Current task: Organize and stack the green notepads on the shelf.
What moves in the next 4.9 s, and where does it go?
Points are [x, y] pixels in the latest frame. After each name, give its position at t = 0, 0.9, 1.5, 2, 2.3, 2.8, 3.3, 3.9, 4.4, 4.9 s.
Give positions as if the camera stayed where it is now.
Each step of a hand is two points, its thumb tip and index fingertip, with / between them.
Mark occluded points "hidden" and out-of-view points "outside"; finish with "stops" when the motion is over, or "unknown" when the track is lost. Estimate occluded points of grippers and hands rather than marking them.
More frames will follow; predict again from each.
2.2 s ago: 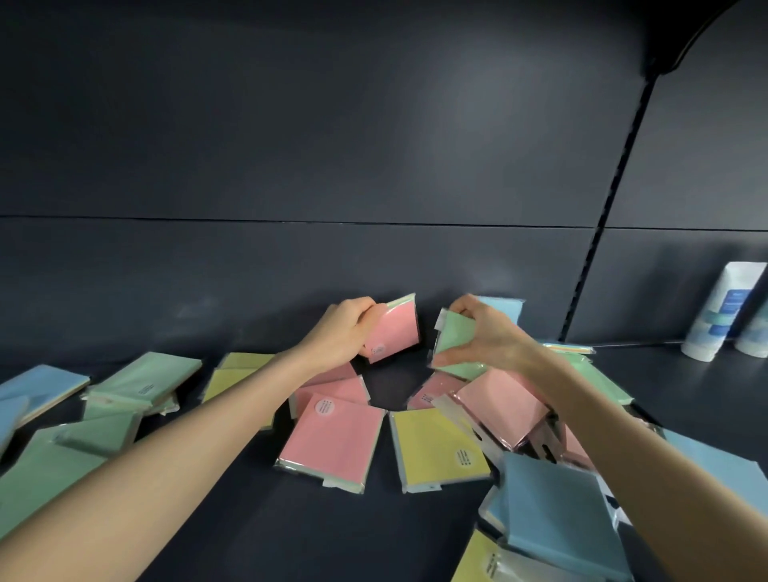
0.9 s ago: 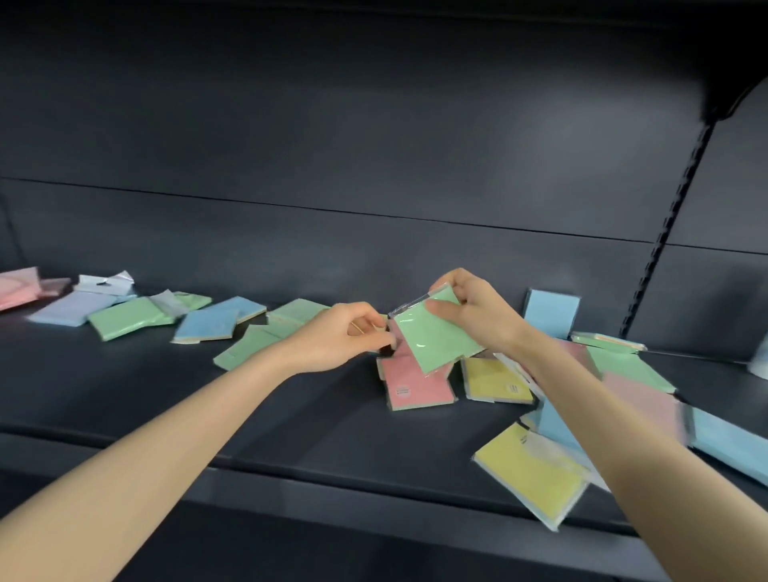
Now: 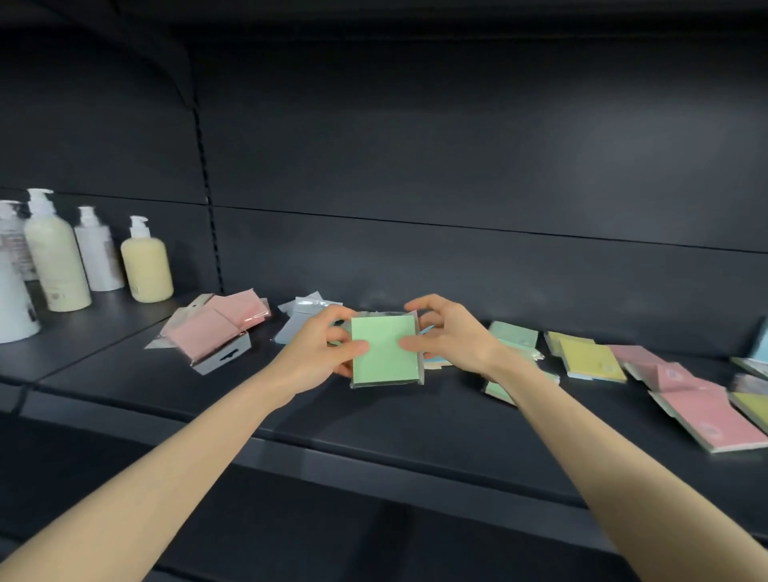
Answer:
green notepad with hang tab: [385, 349] [353, 348] stops
yellow notepad: [754, 408] [754, 408] [754, 408] [754, 408] [754, 408] outside outside [759, 381] [580, 362] [590, 371]
blue notepad with hang tab: outside outside outside outside outside outside outside outside [733, 384] [715, 370]
left hand: [366, 343]/[364, 321] [344, 336]/[341, 324] [537, 340]/[544, 303] outside outside outside outside outside [594, 352]/[585, 328] [595, 351]/[592, 325]
right hand: [399, 341]/[402, 311] [376, 332]/[383, 314] [598, 353]/[610, 321] outside outside outside outside outside [699, 344]/[698, 321] [699, 330]/[702, 311]

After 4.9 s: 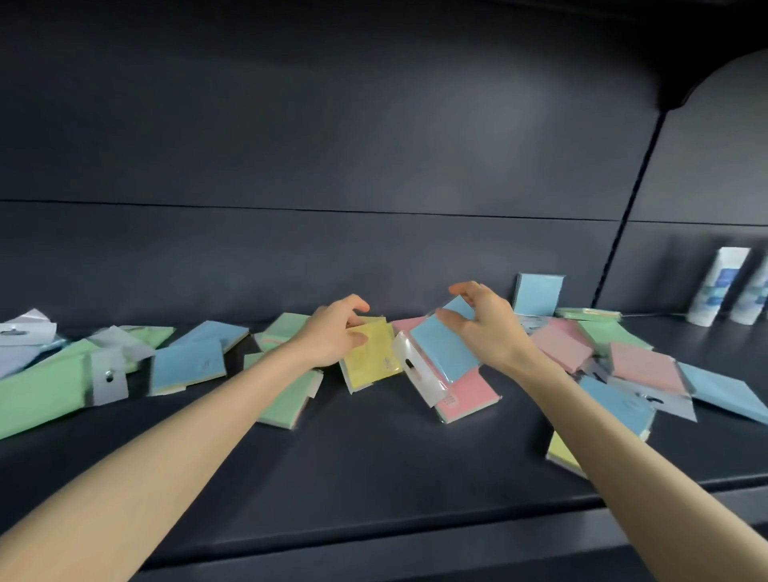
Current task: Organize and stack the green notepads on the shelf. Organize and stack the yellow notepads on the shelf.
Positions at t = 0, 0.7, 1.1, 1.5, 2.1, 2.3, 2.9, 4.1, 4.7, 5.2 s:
blue notepad with hang tab: [448, 341] [328, 336] [182, 364] outside outside outside stops
yellow notepad: [565, 451] [565, 451] hidden hidden hidden hidden hidden [605, 452] [619, 471] [401, 408]
blue notepad: [619, 406] [619, 406] hidden hidden hidden hidden hidden [617, 404] [683, 419] [529, 395]
left hand: [365, 335]/[366, 307] [309, 340]/[307, 313] [146, 355]/[146, 318] outside outside outside [402, 426]/[418, 369] [634, 461]/[569, 419] [594, 466]/[589, 423] [379, 399]/[364, 353]
right hand: [440, 302]/[449, 280] [326, 300]/[324, 280] [196, 331]/[200, 321] outside/[1, 340] outside [50, 329]/[71, 302] [502, 430]/[507, 380] [605, 408]/[617, 376] [644, 403]/[665, 376] [502, 371]/[516, 342]

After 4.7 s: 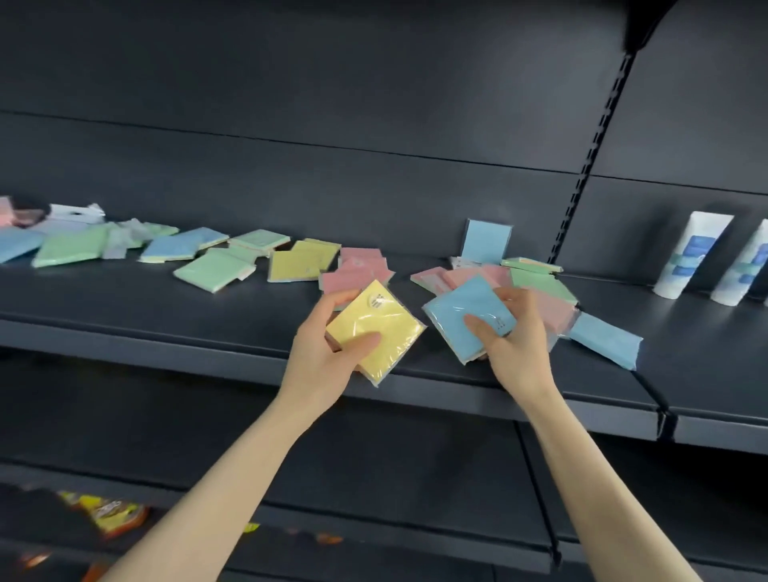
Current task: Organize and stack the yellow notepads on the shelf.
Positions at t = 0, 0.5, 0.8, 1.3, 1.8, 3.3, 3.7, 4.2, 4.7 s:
yellow notepad: [376, 330] [267, 274] [277, 277] [299, 277] stops
blue notepad: [469, 317] [343, 269] [313, 256] [287, 241] [159, 244] [143, 264] stops
left hand: [378, 334]/[368, 294] [246, 266]/[245, 234] [255, 264]/[259, 248] [251, 262]/[257, 222] [134, 243]/[141, 219] [361, 262]/[379, 229] [445, 250]/[454, 223] [485, 234]/[488, 206] [491, 236]/[484, 230]
right hand: [469, 313]/[493, 292] [343, 263]/[357, 240] [315, 246]/[325, 228] [291, 229]/[295, 213] [164, 235]/[169, 220] [425, 279]/[441, 249] [502, 271]/[515, 250] [525, 252]/[539, 243] [518, 253]/[535, 255]

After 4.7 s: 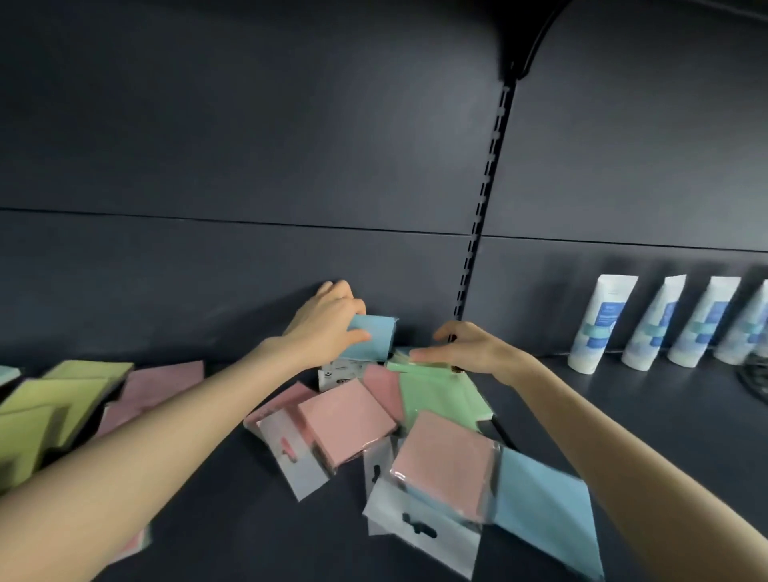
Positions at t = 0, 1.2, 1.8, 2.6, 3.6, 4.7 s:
blue notepad with hang tab: [370, 337] outside hidden outside hidden hidden
blue notepad: [410, 355] [25, 481] outside outside outside outside
left hand: [371, 328]/[362, 316] outside unknown
right hand: [411, 352]/[433, 342] [108, 384]/[128, 369] outside outside outside unknown

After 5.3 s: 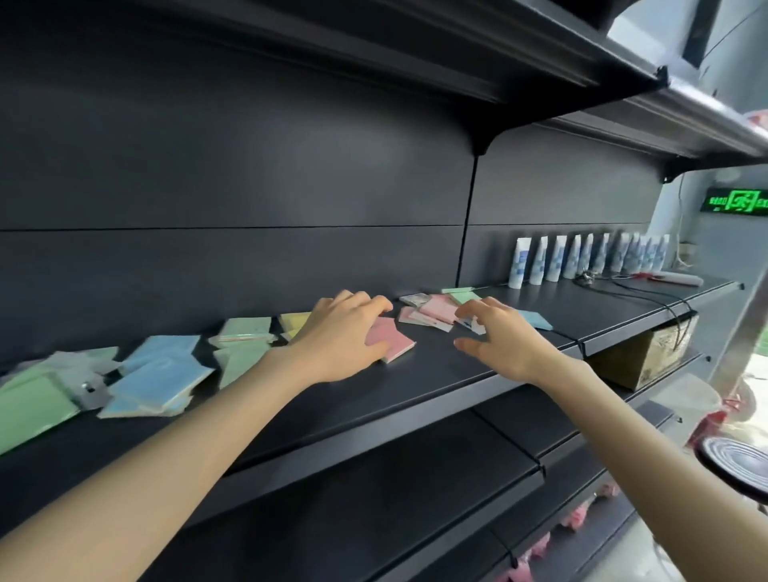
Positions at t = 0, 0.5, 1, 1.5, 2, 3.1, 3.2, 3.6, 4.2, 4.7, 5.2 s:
pink notepad: hidden hidden [415, 307] [420, 307] [433, 304] [388, 339] [392, 344] [399, 349] stops
pink notepad with hang tab: [440, 308] [440, 308] [440, 308] [442, 308] [456, 294] [430, 298] [434, 301] [426, 304] [293, 326] outside outside
left hand: [393, 330]/[396, 299] [431, 305]/[426, 286] [428, 310]/[411, 293] [435, 316]/[411, 290] [439, 292]/[433, 294] [381, 322]/[376, 312] [387, 330]/[377, 318] [399, 328]/[379, 305] [255, 336]/[261, 321] outside outside
right hand: [453, 335]/[454, 307] [464, 304]/[463, 287] [442, 308]/[439, 292] [442, 313]/[432, 284] [446, 299]/[445, 282] [419, 288]/[420, 283] [424, 289]/[426, 286] [423, 289]/[421, 287] [282, 317]/[288, 312] outside outside

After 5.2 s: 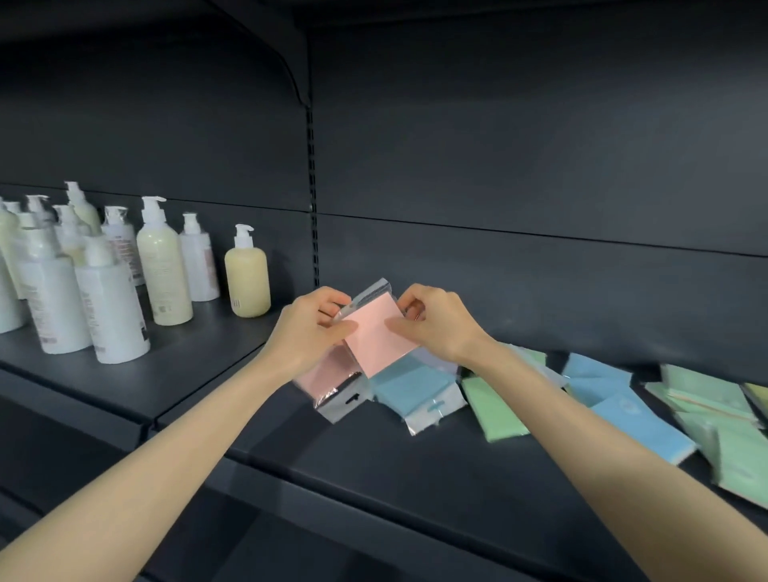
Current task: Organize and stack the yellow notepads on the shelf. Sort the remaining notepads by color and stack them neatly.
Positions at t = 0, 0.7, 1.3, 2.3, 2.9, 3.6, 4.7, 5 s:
pink notepad with hang tab: [379, 334] [348, 304] [336, 324] hidden hidden hidden hidden hidden
left hand: [354, 322]/[353, 303] [336, 299]/[336, 285] [371, 268]/[380, 250] outside outside outside outside outside
right hand: [389, 318]/[398, 314] [364, 301]/[366, 293] [410, 276]/[422, 266] outside outside outside outside outside

